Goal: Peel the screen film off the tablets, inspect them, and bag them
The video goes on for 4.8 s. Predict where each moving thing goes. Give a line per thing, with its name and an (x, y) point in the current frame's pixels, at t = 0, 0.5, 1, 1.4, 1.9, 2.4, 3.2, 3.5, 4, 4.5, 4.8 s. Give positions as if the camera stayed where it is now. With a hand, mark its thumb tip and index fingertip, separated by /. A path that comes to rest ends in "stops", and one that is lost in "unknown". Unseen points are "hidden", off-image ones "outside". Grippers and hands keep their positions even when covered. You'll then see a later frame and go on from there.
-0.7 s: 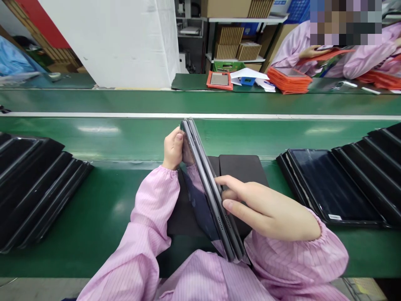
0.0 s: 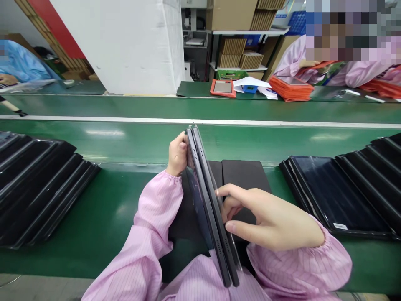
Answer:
grey tablet with clear film: (204, 205) (203, 214) (207, 212) (210, 201) (202, 190) (202, 186) (205, 186) (207, 188) (222, 191) (224, 189) (225, 186)
grey tablet with clear film: (216, 205) (216, 211) (220, 209) (232, 197) (215, 192) (216, 186) (220, 188) (223, 190) (240, 192) (241, 191) (243, 189)
left hand: (179, 143)/(188, 149) (178, 148)/(188, 152) (186, 149)/(199, 148) (177, 127)/(181, 122) unknown
right hand: (226, 224)/(211, 204) (216, 234)/(203, 182) (202, 218)/(202, 175) (225, 204)/(215, 178) (201, 198)/(206, 160) (204, 187)/(203, 173) (206, 200)/(205, 177) (205, 197)/(208, 176) (259, 169)/(274, 207) (269, 173)/(267, 195) (273, 177)/(272, 191)

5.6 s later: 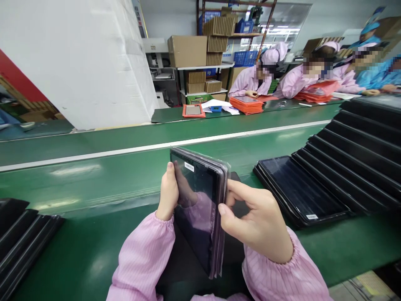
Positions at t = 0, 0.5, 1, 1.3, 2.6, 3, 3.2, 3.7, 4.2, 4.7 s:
grey tablet with clear film: (196, 211) (197, 212) (193, 209) (193, 209) (187, 214) (187, 215) (188, 215) (162, 214) (167, 221) (184, 229)
grey tablet with clear film: (212, 209) (212, 210) (207, 206) (207, 206) (202, 212) (201, 213) (203, 213) (172, 209) (178, 217) (193, 220)
left hand: (171, 161)/(180, 176) (171, 160)/(181, 174) (170, 157)/(182, 170) (171, 158)/(183, 166) unknown
right hand: (227, 202)/(230, 211) (224, 198)/(222, 205) (215, 182)/(200, 176) (215, 182)/(201, 176) (215, 183)/(194, 180) (215, 183)/(193, 179) (209, 186)/(192, 176) (179, 257)/(162, 199) outside/(166, 213) (212, 273)/(184, 218)

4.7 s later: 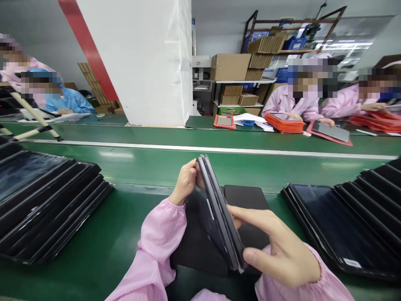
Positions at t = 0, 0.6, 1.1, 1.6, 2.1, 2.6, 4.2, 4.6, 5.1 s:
grey tablet with clear film: (216, 216) (227, 199) (227, 204) (230, 209) (208, 240) (204, 218) (202, 205) (199, 209) (194, 213)
grey tablet with clear film: (224, 212) (245, 195) (246, 201) (250, 208) (215, 230) (207, 210) (205, 198) (200, 204) (273, 219)
left hand: (193, 167)/(204, 173) (210, 164)/(204, 168) (209, 167)/(206, 168) (210, 173)/(207, 169) (167, 187)/(186, 185) (173, 200)/(190, 196) (196, 229)/(196, 216) (192, 223)/(191, 215) (191, 220)/(187, 213)
right hand: (238, 251)/(221, 205) (266, 223)/(235, 200) (264, 228)/(239, 204) (266, 234)/(242, 208) (219, 234)/(205, 246) (217, 206)/(222, 193) unknown

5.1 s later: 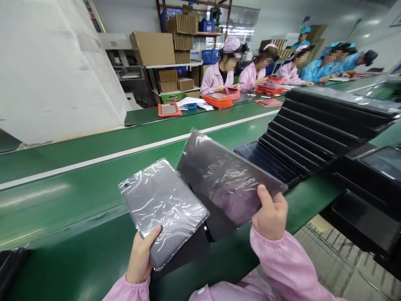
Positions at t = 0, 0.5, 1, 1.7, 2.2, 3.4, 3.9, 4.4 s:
grey tablet with clear film: (163, 211) (153, 210) (156, 209) (166, 203) hidden hidden (138, 230) (180, 230)
grey tablet with clear film: (229, 180) (221, 192) (223, 190) (218, 190) stops
left hand: (161, 221)/(157, 215) (149, 224)/(145, 226) (150, 223)/(148, 220) (167, 229)/(161, 220) unknown
right hand: (254, 186)/(252, 181) (223, 219)/(209, 215) (225, 228)/(211, 222) (188, 188)/(189, 189) (134, 300)/outside unknown

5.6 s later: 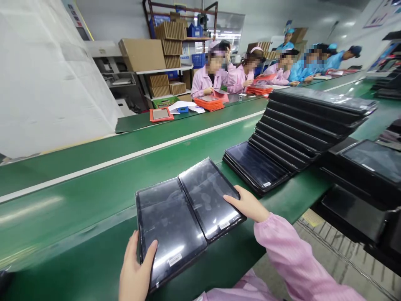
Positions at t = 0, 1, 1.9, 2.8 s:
grey tablet with clear film: (169, 227) (168, 230) (176, 225) (262, 170)
grey tablet with clear film: (211, 196) (215, 164) (177, 207) (267, 162)
black foam tray: (170, 236) (170, 238) (177, 233) (261, 174)
black foam tray: (212, 203) (215, 174) (176, 217) (263, 168)
left hand: (153, 236)/(140, 229) (145, 236)/(144, 229) (164, 217)/(164, 214) (261, 172)/(239, 167)
right hand: (223, 196)/(227, 192) (231, 170)/(227, 162) (219, 215)/(217, 197) (302, 195)/(302, 191)

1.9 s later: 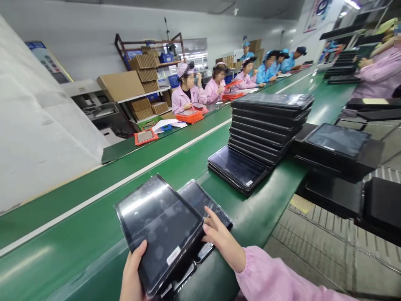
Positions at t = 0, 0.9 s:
grey tablet with clear film: (166, 247) (243, 170)
grey tablet with clear film: (160, 227) (246, 161)
black foam tray: (168, 255) (243, 173)
black foam tray: (163, 237) (243, 167)
left hand: (151, 241)/(152, 237) (241, 172)/(223, 171)
right hand: (202, 226)/(204, 207) (279, 186)/(282, 181)

